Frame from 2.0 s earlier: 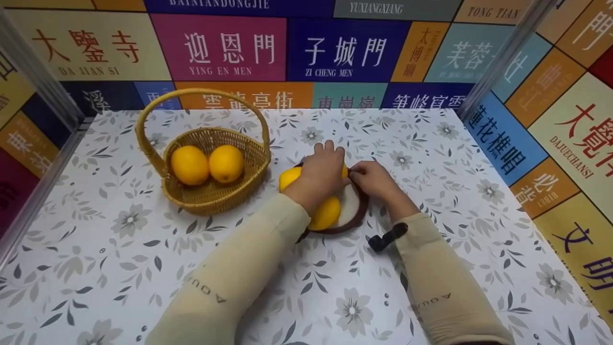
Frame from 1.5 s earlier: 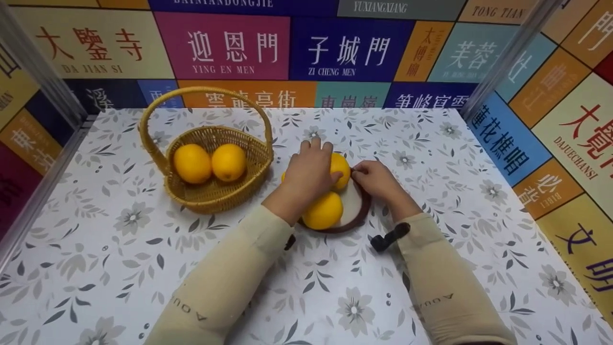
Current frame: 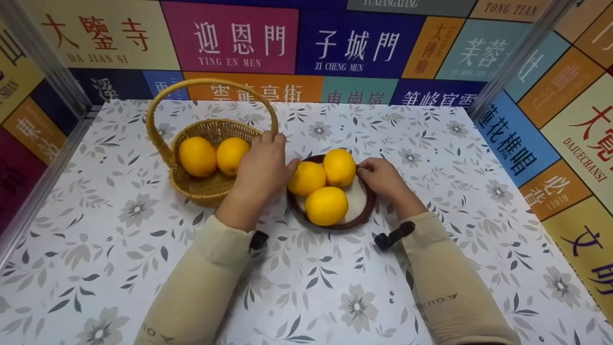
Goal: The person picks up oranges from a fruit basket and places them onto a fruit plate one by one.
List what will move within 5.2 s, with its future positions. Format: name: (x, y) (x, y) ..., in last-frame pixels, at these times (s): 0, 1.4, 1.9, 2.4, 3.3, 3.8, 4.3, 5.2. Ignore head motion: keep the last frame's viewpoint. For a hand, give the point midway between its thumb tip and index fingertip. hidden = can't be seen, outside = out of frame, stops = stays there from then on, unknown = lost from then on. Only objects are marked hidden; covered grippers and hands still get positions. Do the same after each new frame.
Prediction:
orange: (234, 156) (234, 154) (234, 154) (235, 153) (241, 149) (251, 145) (261, 144) (292, 149)
left hand: (297, 149) (251, 141) (252, 145) (251, 145) (256, 141) (267, 137) (277, 135) (309, 143)

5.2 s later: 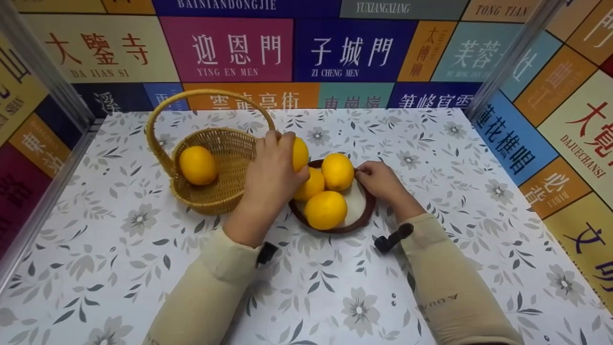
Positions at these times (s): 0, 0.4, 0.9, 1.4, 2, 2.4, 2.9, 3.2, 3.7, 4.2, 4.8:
orange: (289, 155) (315, 157) (346, 164) (356, 174) (358, 176) (355, 180) (356, 185) stops
left hand: (306, 149) (332, 151) (363, 159) (374, 169) (375, 173) (371, 175) (373, 179) stops

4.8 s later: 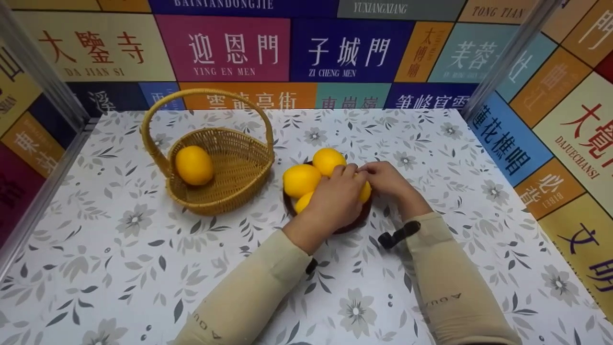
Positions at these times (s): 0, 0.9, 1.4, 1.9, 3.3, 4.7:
left hand: (369, 181) (330, 161) (305, 148) (283, 141) (216, 142) (217, 151)

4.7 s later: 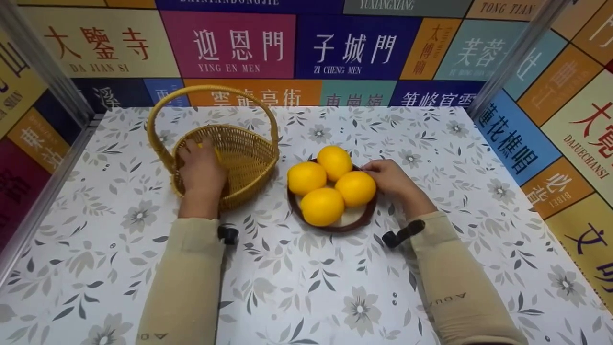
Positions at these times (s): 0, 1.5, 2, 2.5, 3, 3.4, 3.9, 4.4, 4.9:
orange: (201, 160) (230, 147) (246, 146) (265, 148) (303, 153) (326, 157) (336, 164) (338, 164) (339, 167)
left hand: (221, 148) (248, 139) (264, 136) (283, 139) (319, 145) (344, 152) (355, 159) stops

